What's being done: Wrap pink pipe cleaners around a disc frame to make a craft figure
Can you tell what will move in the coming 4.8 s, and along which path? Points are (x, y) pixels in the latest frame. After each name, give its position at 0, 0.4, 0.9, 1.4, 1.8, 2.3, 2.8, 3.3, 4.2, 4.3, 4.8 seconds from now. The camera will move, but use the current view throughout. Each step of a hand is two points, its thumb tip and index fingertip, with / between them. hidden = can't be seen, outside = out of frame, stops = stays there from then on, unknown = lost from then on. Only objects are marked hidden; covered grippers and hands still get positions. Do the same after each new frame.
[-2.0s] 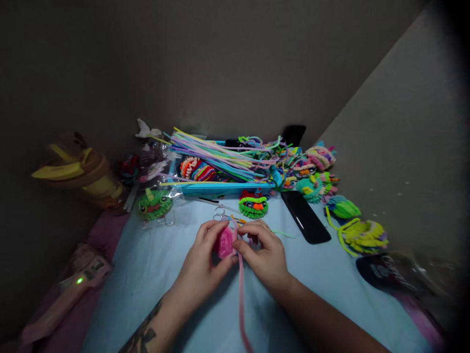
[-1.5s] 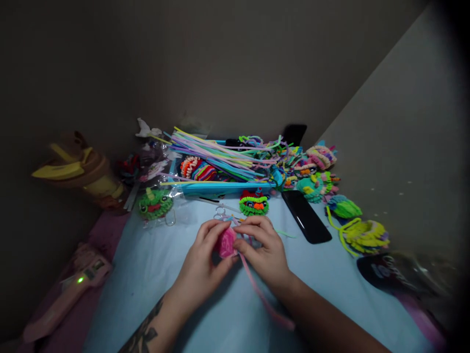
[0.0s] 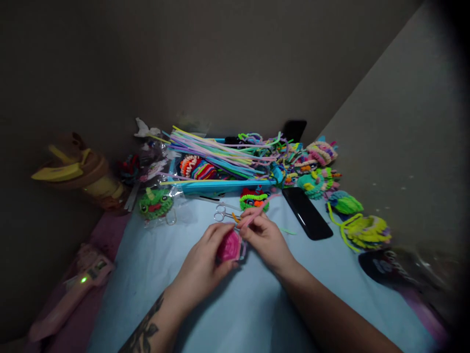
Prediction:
pink woven pipe cleaner disc with loose tail: (231, 246) (228, 241) (228, 229) (227, 243) (230, 246) (237, 224) (247, 204) (245, 185) (241, 118) (240, 123) (234, 138)
left hand: (233, 261)/(237, 229) (228, 253)/(229, 223) (236, 253)/(223, 213) (238, 256)/(232, 223) (240, 261)/(233, 224) (231, 247)/(214, 212) (233, 228)/(229, 224) (236, 196)/(220, 196) (228, 133)/(228, 119) (233, 143)/(234, 120) (244, 150)/(248, 118)
right hand: (238, 227)/(238, 227) (235, 233)/(238, 240) (240, 227)/(242, 232) (236, 234)/(238, 237) (239, 230)/(239, 230) (254, 214)/(247, 217) (267, 194)/(258, 194) (269, 185)/(258, 185) (260, 111)/(253, 130) (256, 116)/(252, 132) (243, 130)/(246, 142)

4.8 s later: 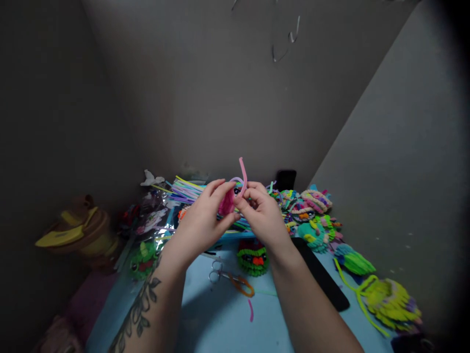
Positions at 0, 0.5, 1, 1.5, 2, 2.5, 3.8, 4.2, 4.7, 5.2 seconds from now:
pink woven pipe cleaner disc with loose tail: (228, 202) (228, 198) (219, 200) (226, 201) (227, 196) (227, 193) (225, 192) (221, 190) (220, 190) (213, 185)
left hand: (237, 213)/(239, 186) (241, 210)/(231, 206) (232, 213)/(222, 188) (232, 221)/(225, 181) (230, 212)/(223, 177) (229, 207)/(226, 173) (227, 203)/(222, 173) (229, 202)/(216, 172) (230, 202)/(217, 173) (224, 194)/(207, 169)
right hand: (235, 197)/(238, 206) (235, 196)/(241, 208) (258, 190)/(259, 176) (263, 188)/(259, 183) (272, 186)/(268, 184) (259, 202)/(258, 200) (241, 207)/(229, 200) (224, 212)/(222, 201) (229, 211)/(227, 199) (232, 208)/(226, 186)

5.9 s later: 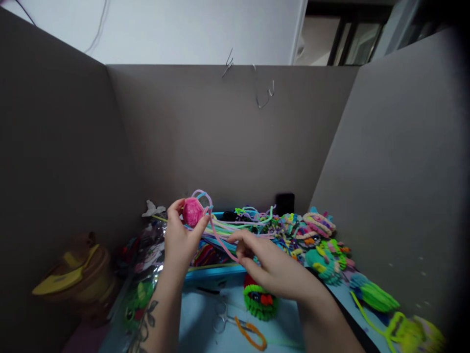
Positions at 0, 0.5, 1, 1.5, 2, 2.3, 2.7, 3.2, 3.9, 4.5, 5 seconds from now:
pink woven pipe cleaner disc with loose tail: (193, 212) (218, 220) (225, 224) (225, 225) (225, 225) (226, 230) (227, 229) stops
left hand: (207, 215)/(185, 200) (228, 232)/(213, 204) (234, 238)/(219, 206) (234, 241)/(223, 209) (236, 241)/(222, 209) (239, 243)/(223, 212) (239, 243)/(225, 213) (240, 240)/(224, 212) (243, 248)/(229, 212) (237, 242)/(227, 207) (236, 244)/(233, 214)
right hand: (245, 259)/(228, 246) (249, 229)/(241, 236) (247, 227)/(243, 231) (247, 229)/(241, 231) (249, 229)/(244, 231) (248, 229)/(245, 234) (246, 229)/(241, 231) (243, 229)/(243, 227) (244, 231)/(244, 235) (246, 234)/(241, 229) (251, 228)/(249, 230)

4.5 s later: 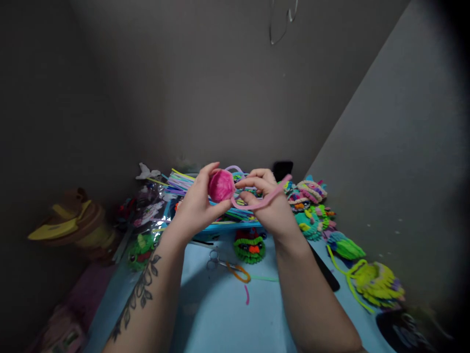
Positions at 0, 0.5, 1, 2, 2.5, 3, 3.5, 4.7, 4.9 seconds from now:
pink woven pipe cleaner disc with loose tail: (222, 186) (224, 187) (222, 185) (220, 186) (221, 186) (221, 187) (228, 200) (224, 196) (224, 193)
left hand: (230, 200)/(221, 165) (229, 202)/(228, 173) (231, 201)/(225, 168) (231, 198)/(223, 168) (230, 198)/(223, 171) (230, 199)/(224, 173) (240, 217)/(237, 184) (230, 210)/(232, 180) (227, 208)/(231, 177)
right hand: (240, 193)/(235, 188) (246, 187)/(244, 188) (236, 191)/(236, 193) (245, 183)/(243, 186) unknown

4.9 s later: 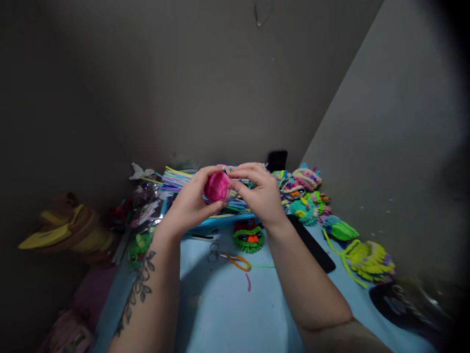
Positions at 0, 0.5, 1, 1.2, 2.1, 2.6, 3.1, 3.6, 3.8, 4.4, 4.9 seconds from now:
pink woven pipe cleaner disc with loose tail: (218, 187) (221, 190) (228, 209) (229, 213) (220, 202) (215, 190) (222, 190) (223, 192) (223, 191) (216, 189) (216, 189)
left hand: (223, 202)/(225, 171) (226, 207)/(228, 173) (233, 230)/(241, 194) (233, 235)/(241, 199) (225, 216)/(230, 187) (222, 203)/(221, 176) (222, 202)/(226, 176) (224, 204)/(228, 178) (222, 201)/(229, 178) (223, 204)/(221, 176) (225, 207)/(220, 176)
right hand: (230, 181)/(228, 177) (254, 169)/(245, 163) (243, 185)/(237, 187) (243, 190)/(237, 194) (244, 185)/(232, 186) (242, 185)/(229, 189) (241, 179)/(228, 179) (242, 175)/(232, 175) (240, 177)/(231, 173) (242, 197)/(224, 174) (233, 201)/(230, 191)

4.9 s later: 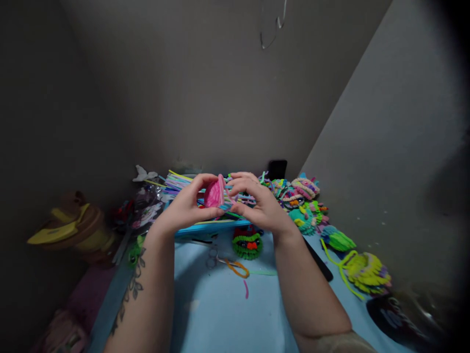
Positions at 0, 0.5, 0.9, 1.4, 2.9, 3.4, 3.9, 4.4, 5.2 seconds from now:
pink woven pipe cleaner disc with loose tail: (215, 194) (205, 180) (214, 187) (219, 190) (224, 211) (214, 259) (211, 259) (214, 266) (218, 272)
left hand: (223, 212)/(219, 182) (216, 190)/(204, 169) (225, 199)/(217, 175) (229, 204)/(222, 178) (206, 204)/(203, 201) (210, 263)/(205, 251) (212, 268)/(204, 253) (216, 271)/(210, 255) (221, 279)/(215, 256)
right hand: (230, 206)/(229, 197) (224, 204)/(222, 207) (229, 191)/(232, 187) (231, 188)/(228, 179) (230, 211)/(232, 220) (234, 257)/(227, 257) (224, 282)/(223, 272) (230, 264)/(229, 264) (229, 276)/(233, 279)

